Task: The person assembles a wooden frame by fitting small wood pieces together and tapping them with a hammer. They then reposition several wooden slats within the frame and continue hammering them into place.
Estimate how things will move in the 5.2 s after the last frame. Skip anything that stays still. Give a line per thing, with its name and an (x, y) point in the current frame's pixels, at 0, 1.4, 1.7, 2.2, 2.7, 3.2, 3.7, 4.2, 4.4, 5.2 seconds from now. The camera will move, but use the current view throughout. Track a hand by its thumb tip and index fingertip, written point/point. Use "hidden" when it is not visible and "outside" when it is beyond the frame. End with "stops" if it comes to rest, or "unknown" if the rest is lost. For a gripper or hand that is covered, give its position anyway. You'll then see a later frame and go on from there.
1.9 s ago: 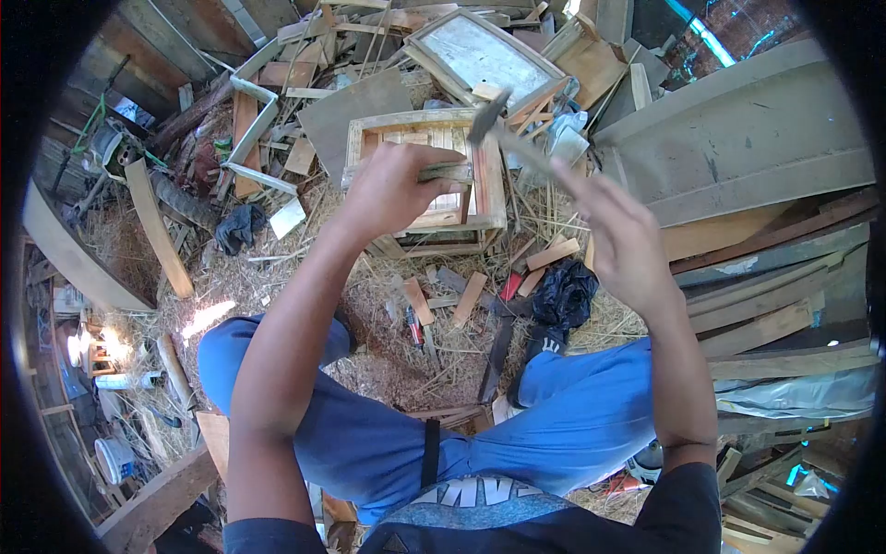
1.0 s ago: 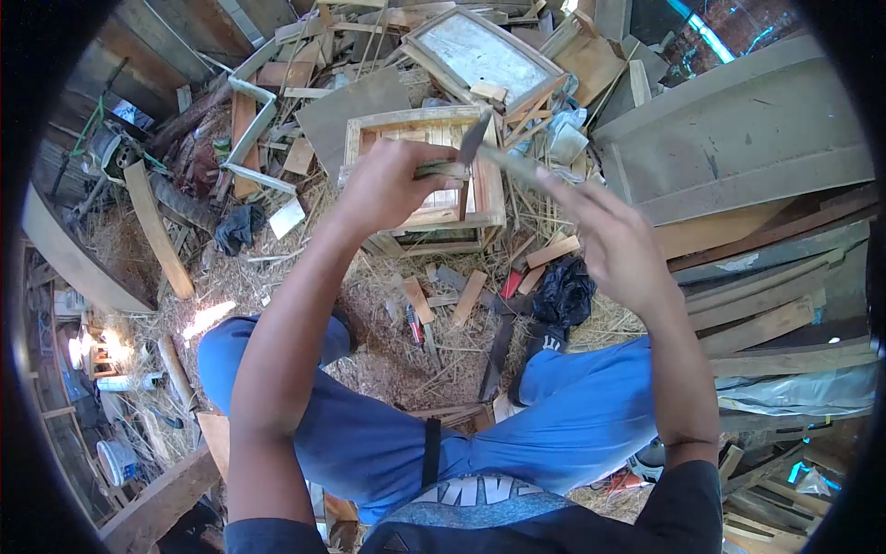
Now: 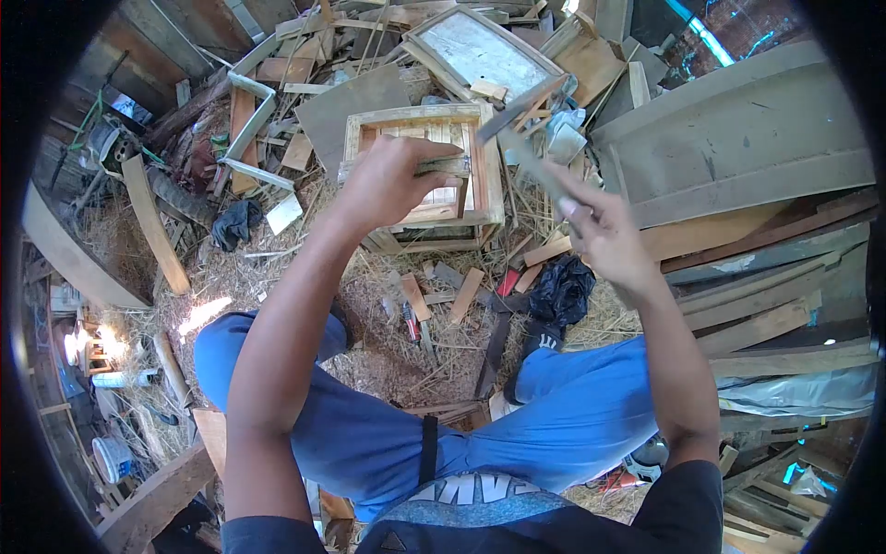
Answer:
hammer with wooden handle: (537, 172) (540, 173) (541, 174) (541, 174) (512, 185) (520, 160) (523, 178) (555, 136) (515, 181) (516, 185)
right hand: (571, 196)/(560, 152) (561, 208)/(546, 167) (560, 206)/(549, 163) (569, 233)/(558, 177) (563, 248)/(539, 186) (582, 230)/(561, 158) (580, 242)/(543, 183) (588, 221)/(569, 149) (580, 240)/(543, 180) (588, 238)/(559, 183)

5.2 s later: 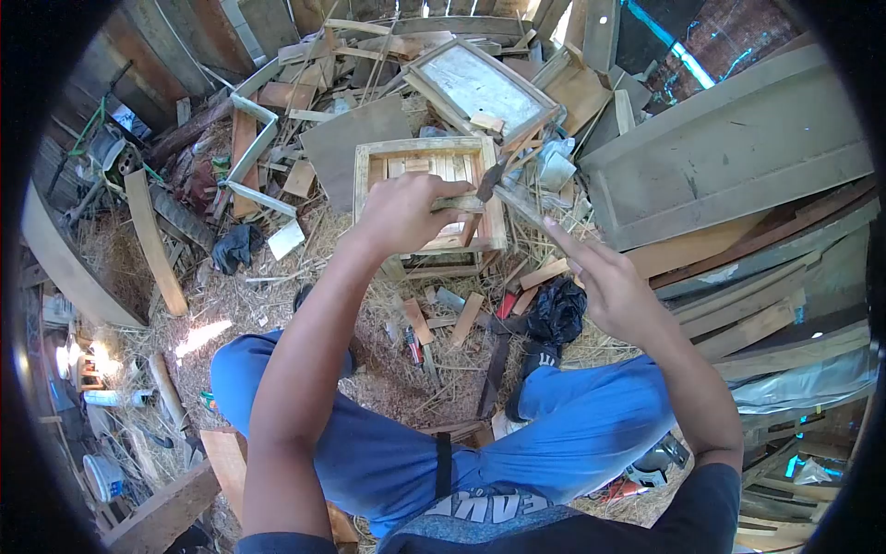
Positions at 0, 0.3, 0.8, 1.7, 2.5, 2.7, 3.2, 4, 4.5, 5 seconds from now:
hammer with wooden handle: (529, 215) (528, 216) (540, 201) (595, 175) (526, 218) (583, 168) (562, 194) (531, 220) (559, 197) (609, 175)
right hand: (590, 258)/(566, 212) (595, 247)/(578, 194) (588, 257)/(556, 210) (604, 236)/(602, 172) (575, 262)/(547, 213) (602, 240)/(591, 179) (585, 253)/(574, 198) (588, 243)/(572, 194) (589, 252)/(574, 201) (600, 238)/(602, 189)

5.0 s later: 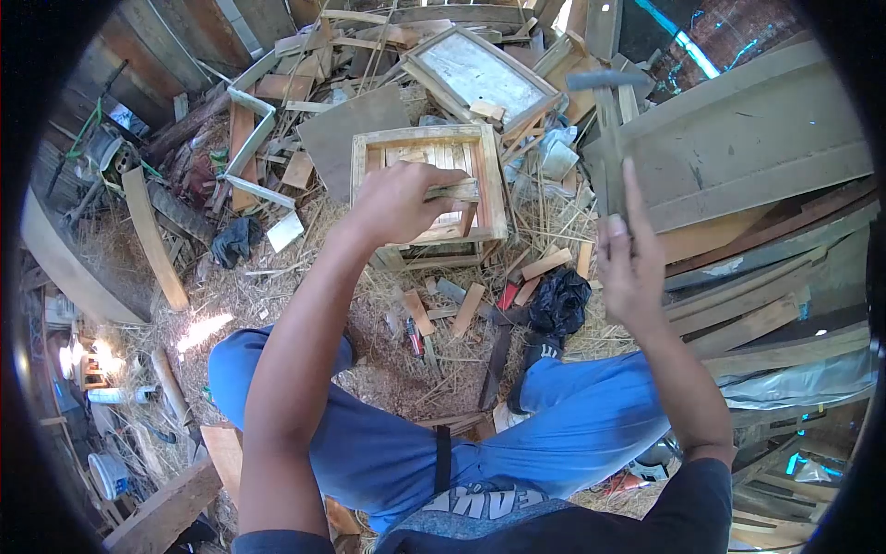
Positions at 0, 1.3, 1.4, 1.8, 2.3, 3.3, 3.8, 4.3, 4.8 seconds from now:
hammer with wooden handle: (612, 163) (539, 190) (603, 163) (592, 166) (521, 210) (547, 188) (559, 179) (564, 177) (592, 165)
small four-sided wooden frame: (428, 201) (427, 200) (426, 200) (427, 200) (429, 198) (451, 228) (453, 224) (462, 190) (476, 179)
left hand: (452, 206)/(457, 178) (453, 203)/(457, 176) (452, 205)/(455, 177) (450, 205)/(453, 176) (455, 197)/(459, 169) (476, 148)/(462, 166) (468, 148)/(447, 178) (490, 179)/(488, 146) (482, 201)/(488, 164)
right hand: (603, 229)/(604, 177) (584, 244)/(567, 191) (600, 241)/(599, 181) (600, 234)/(602, 171) (559, 255)/(541, 205) (524, 221)/(537, 211) (523, 221)/(547, 204) (532, 207)/(544, 190) (550, 188)/(563, 177)

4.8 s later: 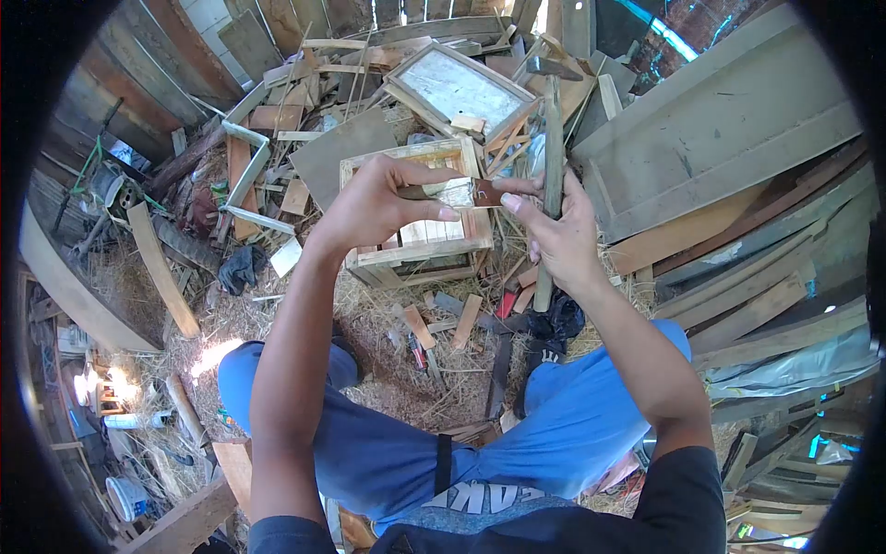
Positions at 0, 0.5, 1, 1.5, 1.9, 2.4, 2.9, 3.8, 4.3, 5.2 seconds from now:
hammer with wooden handle: (552, 166) (546, 169) (530, 182) (549, 214) (552, 219) (524, 229) (495, 215) (527, 209) (539, 223) (511, 242)
small four-sided wooden frame: (440, 194) (446, 191) (437, 193) (444, 183) (430, 200) (440, 231) (427, 220) (418, 231) (429, 226) (426, 227)
left hand: (448, 214)/(453, 179) (460, 213)/(465, 170) (449, 225)/(460, 179) (449, 236)/(444, 193) (450, 246)/(449, 203) (437, 226)/(461, 192) (439, 209)/(439, 183) (450, 221)/(444, 203) (460, 216)/(456, 193) (452, 222)/(442, 201)
right hand: (511, 194)/(526, 181) (512, 197)/(522, 185) (507, 204)/(508, 194) (532, 238)/(530, 237) (535, 243)/(534, 244) (484, 255)/(508, 231) (470, 241)/(488, 218) (521, 225)/(512, 212) (544, 255)/(535, 225) (540, 285)/(524, 238)

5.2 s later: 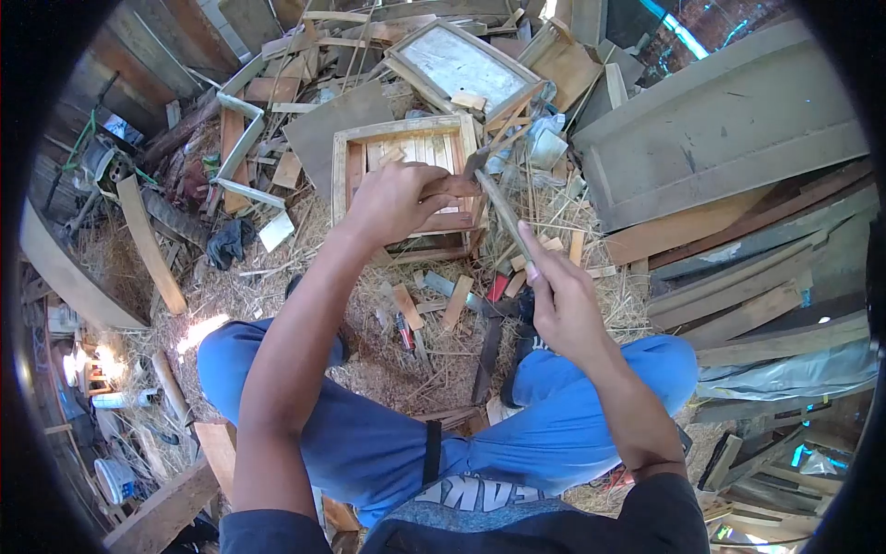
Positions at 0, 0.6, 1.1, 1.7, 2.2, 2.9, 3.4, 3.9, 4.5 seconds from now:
hammer with wooden handle: (509, 222) (582, 193) (513, 205) (525, 197) (526, 197) (518, 222) (552, 201) (503, 184) (502, 175)
small four-sided wooden frame: (419, 202) (419, 203) (419, 202) (421, 204) (420, 203) (420, 204) (419, 205) (428, 206) (432, 221)
left hand: (447, 197)/(438, 176) (447, 199)/(437, 178) (444, 197)/(440, 176) (439, 201)/(438, 178) (437, 202)/(438, 181) (439, 196)/(441, 174) (437, 198)/(439, 179) (452, 194)/(444, 174) (446, 178)/(438, 162)
right hand: (537, 268)/(523, 217) (565, 262)/(569, 204) (552, 266)/(544, 209) (545, 267)/(535, 214) (553, 267)/(555, 206) (560, 279)/(537, 223) (563, 250)/(565, 205) (487, 206)/(498, 188) (485, 199)/(482, 193)

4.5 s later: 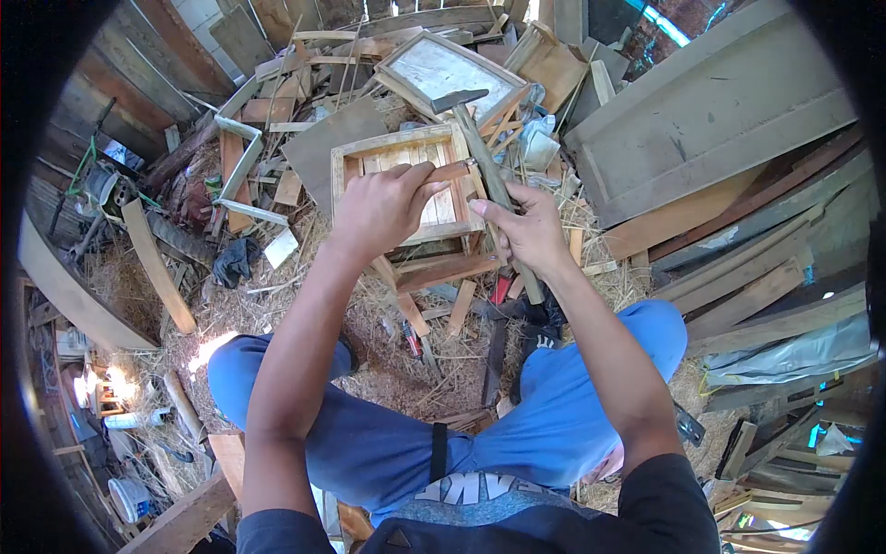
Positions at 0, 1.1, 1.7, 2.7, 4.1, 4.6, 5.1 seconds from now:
hammer with wooden handle: (490, 177) (533, 176) (525, 179) (543, 179) (460, 252) (464, 254) (511, 198)
small four-sided wooden frame: (426, 226) (441, 170) (442, 158) (459, 183) (453, 184) (455, 185) (412, 169)
left hand: (437, 184)/(428, 169) (391, 140)/(398, 148) (389, 138)/(395, 140) (422, 194)/(407, 176) (417, 200)/(402, 191) (416, 196)/(404, 184) (378, 164)/(378, 174)
right hand: (475, 201)/(473, 196) (514, 169)/(513, 185) (500, 182)/(502, 187) (536, 203)/(540, 190) (478, 281)/(475, 246) (486, 282)/(479, 250) (507, 227)/(513, 215)

